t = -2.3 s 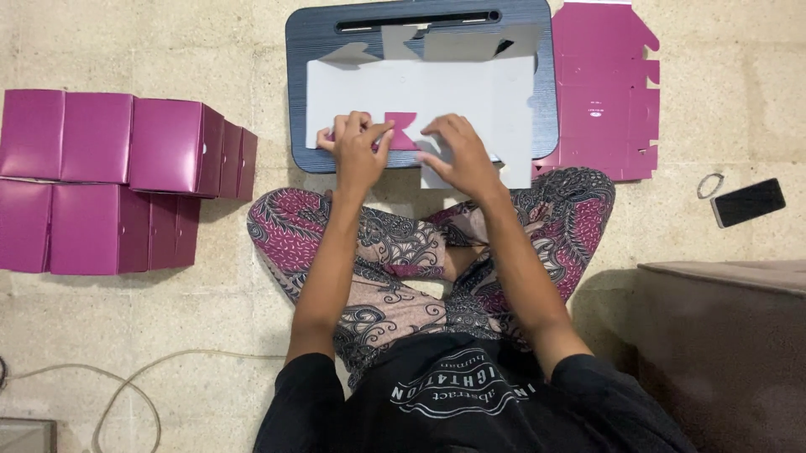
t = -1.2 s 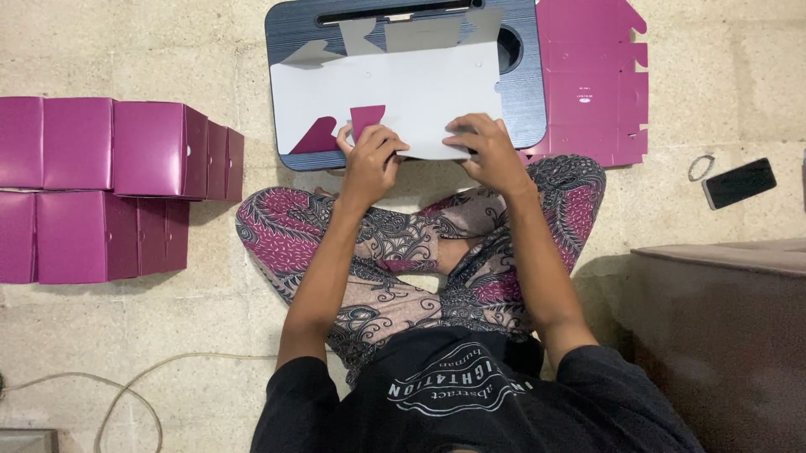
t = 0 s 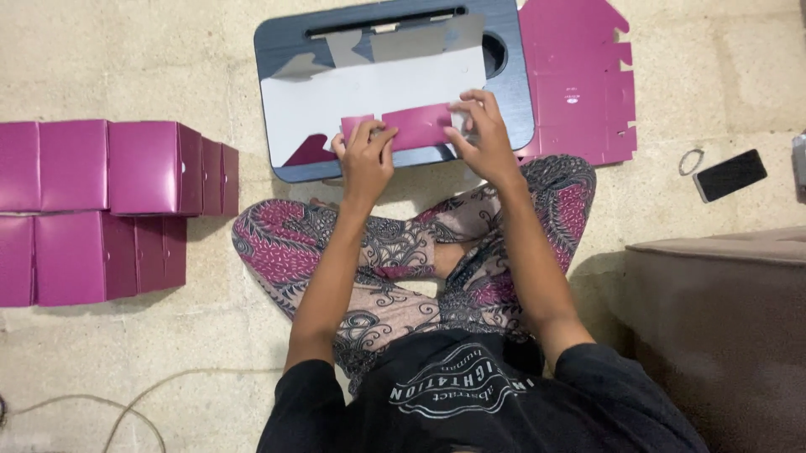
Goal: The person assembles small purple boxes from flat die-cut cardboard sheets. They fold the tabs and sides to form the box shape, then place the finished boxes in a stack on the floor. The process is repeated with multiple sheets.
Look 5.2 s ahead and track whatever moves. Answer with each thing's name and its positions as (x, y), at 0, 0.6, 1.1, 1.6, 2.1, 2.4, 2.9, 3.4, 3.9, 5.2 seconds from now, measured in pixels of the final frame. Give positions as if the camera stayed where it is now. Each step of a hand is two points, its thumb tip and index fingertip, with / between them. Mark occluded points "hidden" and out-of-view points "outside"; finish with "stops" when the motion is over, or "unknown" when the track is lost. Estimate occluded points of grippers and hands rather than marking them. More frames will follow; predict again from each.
purple and white folding cardboard box: (375, 96) (374, 92) (379, 108) (375, 106) (368, 107) (367, 106) (381, 98) (393, 145) (397, 167) (389, 184)
left hand: (390, 138)/(397, 133) (406, 135)/(388, 98) (389, 142)/(391, 118) (397, 148)/(386, 114) (396, 146)/(382, 112) (397, 143)/(386, 122) (400, 132)/(401, 133) (405, 165)/(401, 168) (408, 188)/(402, 195) (406, 187)/(416, 186)
right hand: (444, 130)/(448, 109) (487, 157)/(474, 131) (484, 172)/(479, 161) (476, 137)/(491, 143) (463, 118)/(487, 123) (460, 121)/(485, 123) (488, 109)/(495, 122) (470, 142)/(484, 154) (461, 173)/(478, 182) (444, 184)/(437, 173)

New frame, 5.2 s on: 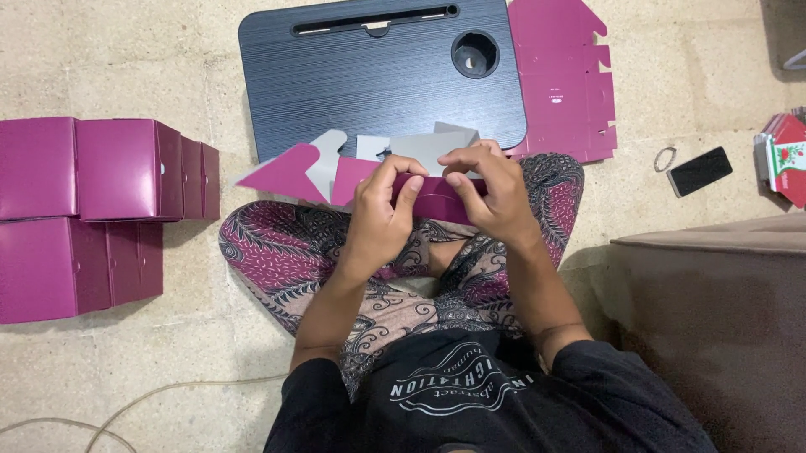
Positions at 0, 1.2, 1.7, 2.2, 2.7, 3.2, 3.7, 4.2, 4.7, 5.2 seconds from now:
purple and white folding cardboard box: (395, 174) (412, 154) (428, 146) (418, 94) (385, 87) (397, 75) (411, 89) stops
left hand: (414, 176)/(425, 175) (408, 158)/(404, 137) (434, 181)/(440, 162) (365, 152)/(369, 132) (400, 157)/(400, 135) (377, 142)/(398, 133) (357, 139)/(367, 130) (369, 135)/(367, 128) (347, 119)/(339, 117) (349, 119)/(354, 116)
right hand: (452, 173)/(444, 162) (450, 168)/(448, 149) (442, 169)/(439, 157) (361, 131)/(354, 106) (416, 146)/(407, 132) (409, 113)/(394, 81) (426, 63)/(437, 23) (387, 132)/(393, 128) (385, 133)/(369, 122) (381, 140)/(362, 121)

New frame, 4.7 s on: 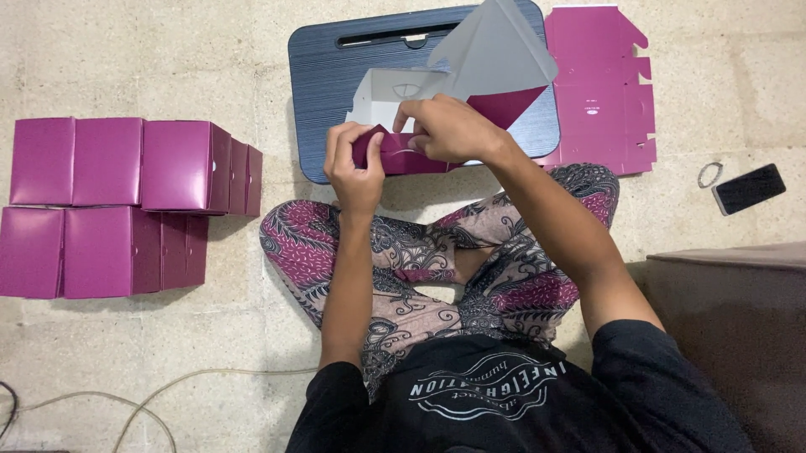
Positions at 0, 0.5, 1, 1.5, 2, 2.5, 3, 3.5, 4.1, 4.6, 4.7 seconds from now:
purple and white folding cardboard box: (435, 103) (436, 102) (433, 103) (423, 103) (400, 107) (385, 111) (385, 111) (386, 106) (413, 114) (461, 244) (464, 267)
left hand: (379, 130)/(373, 128) (381, 130)/(386, 128) (389, 137)/(391, 143) (393, 144)/(394, 128) (393, 144)/(375, 115) (396, 144)/(382, 116) (396, 143)/(384, 117) (395, 142)/(386, 120) (432, 176)/(436, 170) (390, 182)/(356, 135) (410, 197)/(388, 156)
right hand: (415, 144)/(400, 133) (410, 150)/(394, 132) (406, 154)/(399, 134) (404, 139)/(400, 114) (414, 133)/(415, 108) (407, 140)/(407, 121) (406, 141)/(399, 141) (419, 151)/(396, 141) (443, 126)/(465, 100) (495, 160)/(495, 170) (488, 179)/(484, 186)

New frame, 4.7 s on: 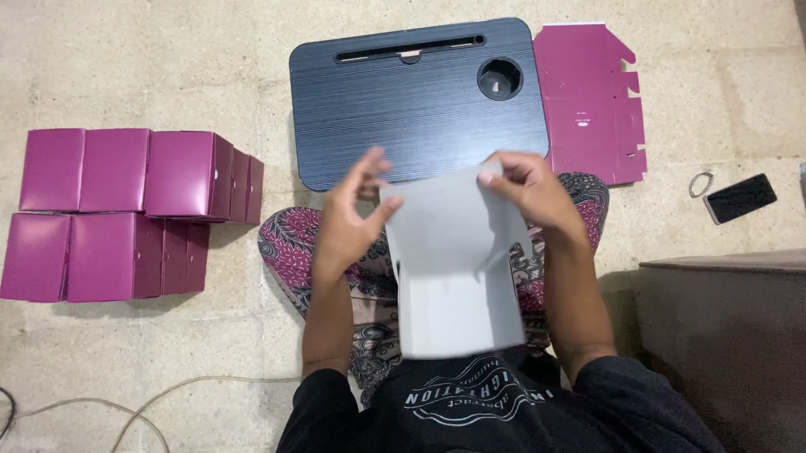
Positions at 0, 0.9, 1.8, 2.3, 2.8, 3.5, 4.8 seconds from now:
purple and white folding cardboard box: (456, 264) (457, 316) (456, 323) (461, 317) (461, 326) (446, 317) (449, 329)
left hand: (402, 194)/(383, 156) (418, 248)/(423, 233) (410, 256)/(419, 234) (413, 247)/(414, 229) (414, 254)/(425, 246) (420, 268)/(426, 264) (407, 268)/(417, 280)
right hand: (478, 179)/(475, 186) (478, 236)/(468, 220) (477, 243)/(466, 232) (471, 237)/(461, 225) (475, 245)/(467, 237) (462, 273)/(451, 252) (477, 286)/(468, 274)

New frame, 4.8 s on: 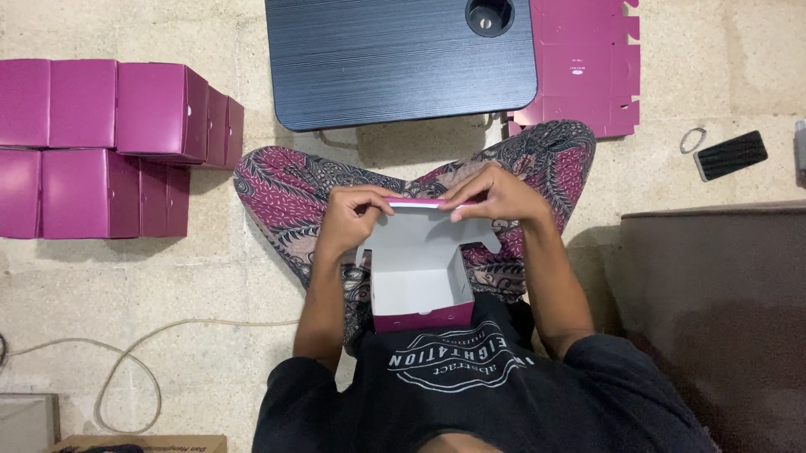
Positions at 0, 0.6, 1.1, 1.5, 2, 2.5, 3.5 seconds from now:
purple and white folding cardboard box: (421, 267) (419, 255) (421, 255) (422, 248) (405, 182) (402, 105) (398, 112)
left hand: (381, 207)/(390, 218) (409, 209)/(401, 195) (411, 203)/(402, 192) (382, 191)/(386, 164) (362, 131)/(346, 108) (350, 106)/(351, 121) (338, 122)/(342, 112)
right hand: (450, 224)/(440, 212) (448, 209)/(442, 194) (428, 199)/(425, 195) (449, 191)/(441, 180) (461, 157)/(479, 161) (468, 65)/(471, 103) (458, 84)/(473, 120)

